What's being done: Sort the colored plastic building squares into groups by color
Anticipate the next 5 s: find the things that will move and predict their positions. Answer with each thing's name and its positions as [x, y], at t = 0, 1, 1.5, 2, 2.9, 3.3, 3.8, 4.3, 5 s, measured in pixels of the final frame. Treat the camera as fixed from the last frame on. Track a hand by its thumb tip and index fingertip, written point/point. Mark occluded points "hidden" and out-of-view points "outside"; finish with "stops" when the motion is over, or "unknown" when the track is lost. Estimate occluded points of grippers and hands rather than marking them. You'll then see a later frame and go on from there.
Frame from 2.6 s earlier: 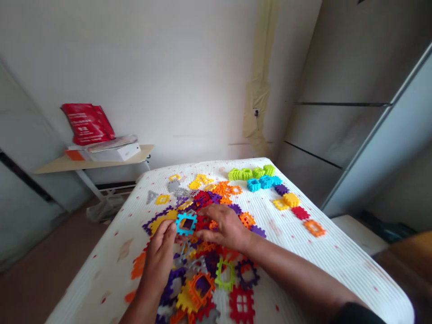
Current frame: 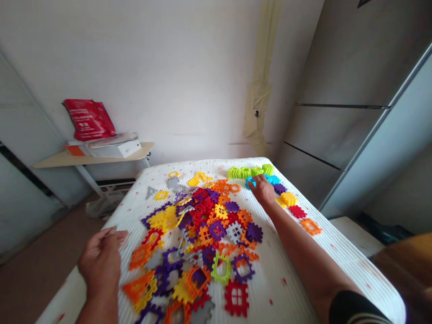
lime green square frame piece: [221, 267] [221, 267] [221, 267] [221, 267] [221, 267] [223, 269] [235, 227] [248, 219] [248, 221]
pile of mixed-color building pieces: [197, 241] [193, 251] [195, 249] [196, 248] [192, 248] [185, 245] stops
left hand: [117, 231]/[115, 227] [162, 232]/[160, 220] [141, 229]/[144, 226] [145, 234]/[145, 231] [147, 240]/[149, 232] [137, 239]/[139, 234] stops
right hand: [249, 184]/[251, 182] [176, 233]/[174, 211] [231, 207]/[228, 197] [244, 226]/[243, 211] [223, 209]/[220, 199] [226, 288]/[219, 256] [233, 233]/[230, 219] [244, 220]/[244, 214] [249, 226]/[251, 217]

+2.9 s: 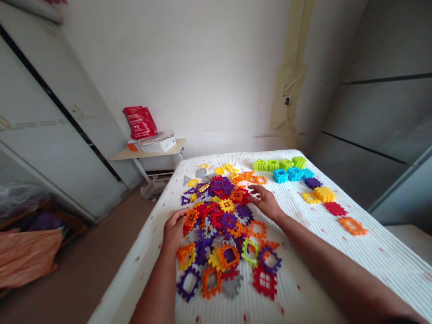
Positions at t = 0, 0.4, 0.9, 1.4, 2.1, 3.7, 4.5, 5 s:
lime green square frame piece: [251, 251] [250, 249] [261, 214] [275, 209] [275, 211] [276, 162] hidden hidden
left hand: [187, 215]/[188, 210] [180, 213]/[181, 210] stops
right hand: [250, 197]/[247, 188] [253, 263]/[247, 236] [260, 219]/[256, 207] [271, 209]/[271, 204] [275, 216]/[279, 208] [274, 164]/[275, 160] [220, 199]/[210, 202] [232, 194]/[228, 197]

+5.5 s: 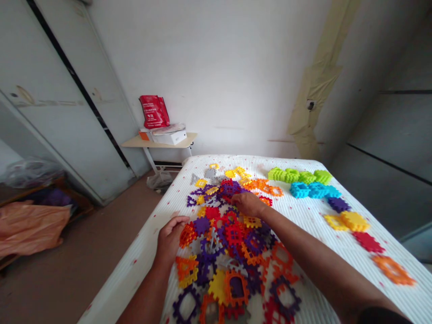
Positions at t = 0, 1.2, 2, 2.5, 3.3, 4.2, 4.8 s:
lime green triangle piece: hidden [258, 197] [297, 223] [292, 222] [279, 169] [279, 170] hidden
left hand: [184, 223]/[188, 220] [184, 223]/[186, 220] [184, 223]/[185, 219] [184, 223]/[185, 219] [184, 221]/[185, 220] [183, 222]/[184, 220] [172, 220]/[173, 218]
right hand: [237, 205]/[231, 207] [263, 200]/[266, 200] [310, 222]/[299, 218] [304, 228]/[295, 223] [286, 171]/[283, 168] [279, 173]/[276, 169] [288, 228]/[283, 232]

